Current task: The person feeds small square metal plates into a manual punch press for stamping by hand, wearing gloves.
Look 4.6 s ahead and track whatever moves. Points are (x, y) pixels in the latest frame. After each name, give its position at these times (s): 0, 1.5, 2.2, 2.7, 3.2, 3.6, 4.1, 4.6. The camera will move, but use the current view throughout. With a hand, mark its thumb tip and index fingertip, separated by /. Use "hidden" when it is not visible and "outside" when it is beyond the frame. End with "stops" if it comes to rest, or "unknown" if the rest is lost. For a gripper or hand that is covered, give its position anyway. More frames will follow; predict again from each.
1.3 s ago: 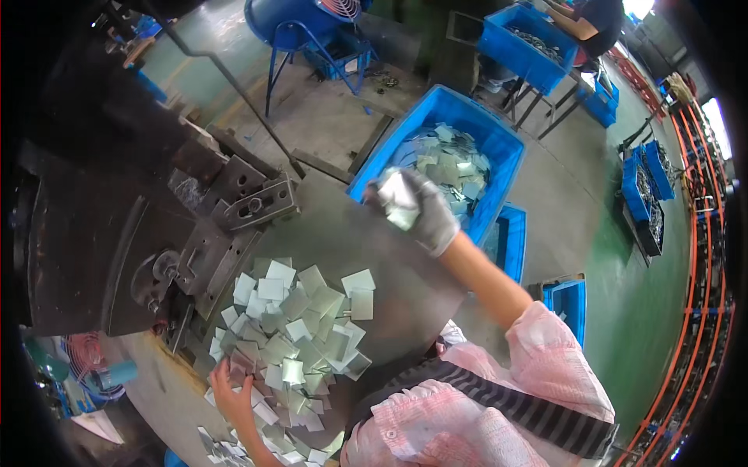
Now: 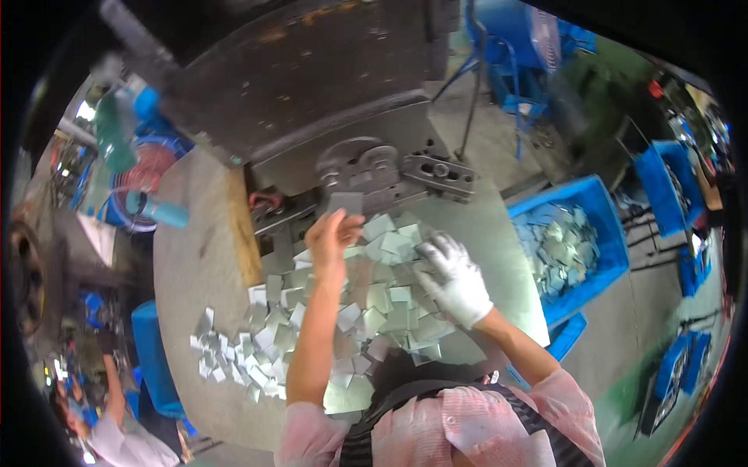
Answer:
small square metal plate: (346, 204) (362, 183) (437, 226) (427, 235) (424, 235) (412, 234) hidden hidden
small square metal plate: hidden hidden hidden (357, 201) (362, 183) (382, 196) (450, 240) (430, 244)
small square metal plate: hidden hidden hidden hidden hidden hidden (413, 274) (363, 185)
left hand: (340, 213)/(343, 217) (360, 188)/(367, 191) (388, 258)/(390, 238) (348, 212)/(350, 215) (354, 189)/(355, 192) (370, 202)/(371, 210) (405, 277)/(396, 270) (355, 191)/(356, 194)
right hand: (420, 276)/(422, 251) (434, 250)/(424, 249) (454, 214)/(435, 209) (449, 218)/(434, 216) (447, 222)/(429, 216) (437, 212)/(413, 215) (468, 223)/(452, 222) (445, 225)/(429, 222)

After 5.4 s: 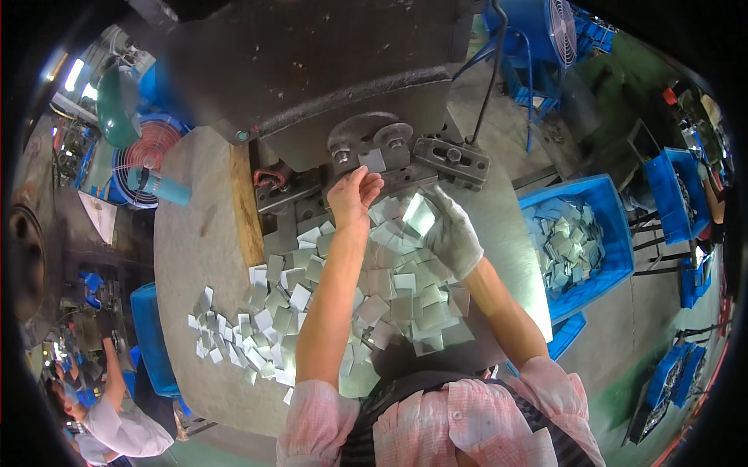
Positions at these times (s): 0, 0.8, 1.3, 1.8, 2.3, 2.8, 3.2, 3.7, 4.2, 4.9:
handful of square metal plates: hidden (420, 318) (411, 297) (416, 335) (414, 327) (409, 322) (428, 321) (425, 327) (436, 303) (437, 271)
small square metal plate: hidden hidden hidden hidden hidden hidden (348, 298) (356, 234) (366, 162) hidden
left hand: (362, 166)/(365, 171) (368, 257)/(359, 227) (375, 363)/(378, 331) (381, 331)/(391, 306) (372, 315)/(373, 288) (362, 301)/(359, 278) (344, 297)/(338, 283) (315, 270)/(314, 275) (357, 171)/(360, 173) (365, 168)/(368, 172)
right hand: (444, 192)/(420, 191) (414, 309)/(402, 297) (413, 288)/(403, 273) (408, 334)/(398, 326) (404, 327)/(394, 317) (400, 323)/(388, 314) (414, 320)/(402, 313) (416, 323)/(401, 311) (433, 290)/(415, 278) (442, 249)/(424, 245)

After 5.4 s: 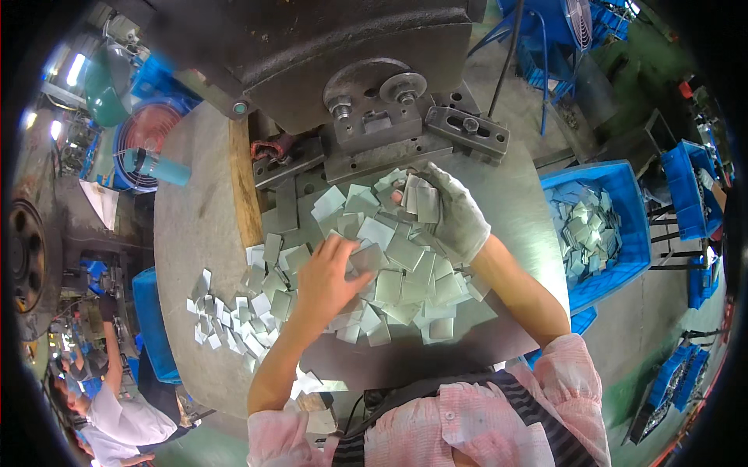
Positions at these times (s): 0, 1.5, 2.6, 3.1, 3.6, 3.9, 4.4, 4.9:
handful of square metal plates: (422, 200) (425, 201) (429, 218) (434, 214) (415, 198) (419, 204) (431, 207) (432, 207)
small square metal plate: (367, 259) (385, 135) hidden hidden hidden hidden hidden hidden
small square metal plate: hidden hidden (369, 146) (378, 130) hidden hidden hidden hidden
small square metal plate: hidden hidden hidden hidden hidden (369, 249) (364, 151) (377, 131)
left hand: (368, 264)/(356, 247) (379, 141)/(381, 149) (356, 162)/(359, 167) (369, 136)/(371, 139) (379, 238)/(354, 231) (381, 267)/(361, 247) (341, 161)/(346, 170) (369, 141)/(371, 143)
right hand: (434, 165)/(411, 170) (449, 166)/(419, 172) (448, 178)/(423, 179) (453, 177)/(426, 177) (439, 155)/(403, 163) (440, 162)/(411, 169) (454, 170)/(423, 171) (454, 171)/(424, 171)

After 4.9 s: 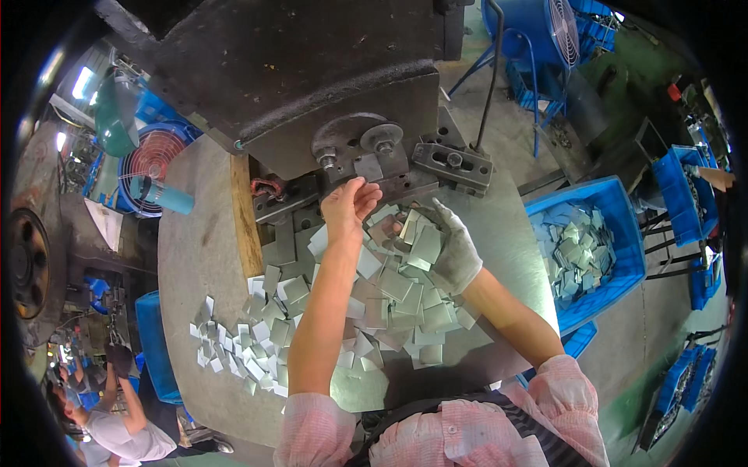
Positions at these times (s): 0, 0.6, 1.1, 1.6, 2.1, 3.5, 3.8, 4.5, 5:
handful of square metal plates: (421, 239) (406, 232) (417, 239) (416, 238) (416, 239) (425, 238) (425, 237) (411, 236) (418, 238)
left hand: (360, 178)/(362, 180) (368, 244)/(357, 242) (375, 267)/(361, 256) (353, 182)/(359, 185) (361, 176)/(365, 180) (355, 187)/(360, 189) (360, 173)/(363, 175) (373, 263)/(353, 257) (349, 220)/(340, 218)
right hand: (441, 204)/(412, 206) (432, 189)/(397, 196) (439, 202)/(408, 202) (436, 201)/(406, 208) (438, 200)/(407, 208) (445, 201)/(418, 204) (447, 201)/(418, 204) (433, 195)/(398, 205) (441, 202)/(406, 205)

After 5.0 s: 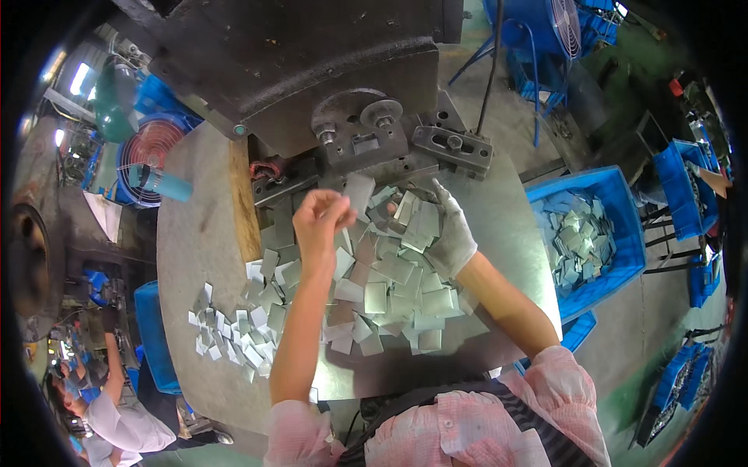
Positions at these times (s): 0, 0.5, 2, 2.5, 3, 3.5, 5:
handful of square metal plates: (417, 221) (417, 221) (422, 217) (422, 217) (422, 220) (421, 219) (517, 223)
small square metal plate: (358, 191) (366, 149) (367, 151) (368, 152) hidden hidden hidden
small square metal plate: hidden hidden hidden hidden (406, 281) (379, 231) hidden
left hand: (348, 201)/(339, 200) (361, 156)/(353, 160) (359, 157)/(360, 160) (360, 156)/(361, 159) (404, 286)/(402, 262) (372, 229)/(364, 233) (319, 255)/(317, 249)
right hand: (440, 184)/(406, 187) (437, 186)/(410, 188) (440, 189)/(412, 184) (441, 188)/(413, 188) (441, 188)/(410, 186) (441, 190)/(411, 185) (537, 207)/(516, 198)

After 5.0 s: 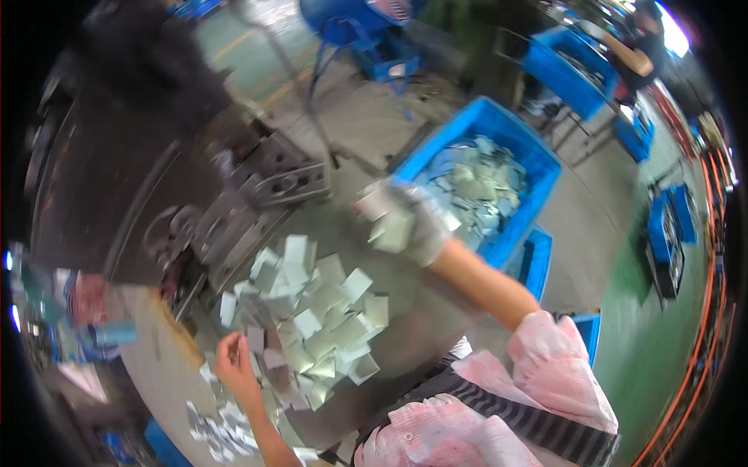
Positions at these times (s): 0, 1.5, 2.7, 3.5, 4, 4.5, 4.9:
small square metal plate: (255, 340) (230, 229) (307, 264) (304, 268) (303, 268) (280, 261) (294, 261)
small square metal plate: hidden hidden (267, 316) (223, 247) (230, 231) (228, 233) hidden
left hand: (241, 339)/(237, 334) (225, 238)/(231, 240) (282, 332)/(254, 313) (219, 258)/(226, 261) (227, 238)/(235, 241) (230, 241)/(240, 244) (282, 315)/(258, 313)
right hand: (398, 193)/(374, 196) (298, 272)/(289, 259) (300, 241)/(288, 249) (298, 248)/(284, 253) (296, 249)/(281, 254) (274, 234)/(262, 248) (291, 240)/(278, 242)

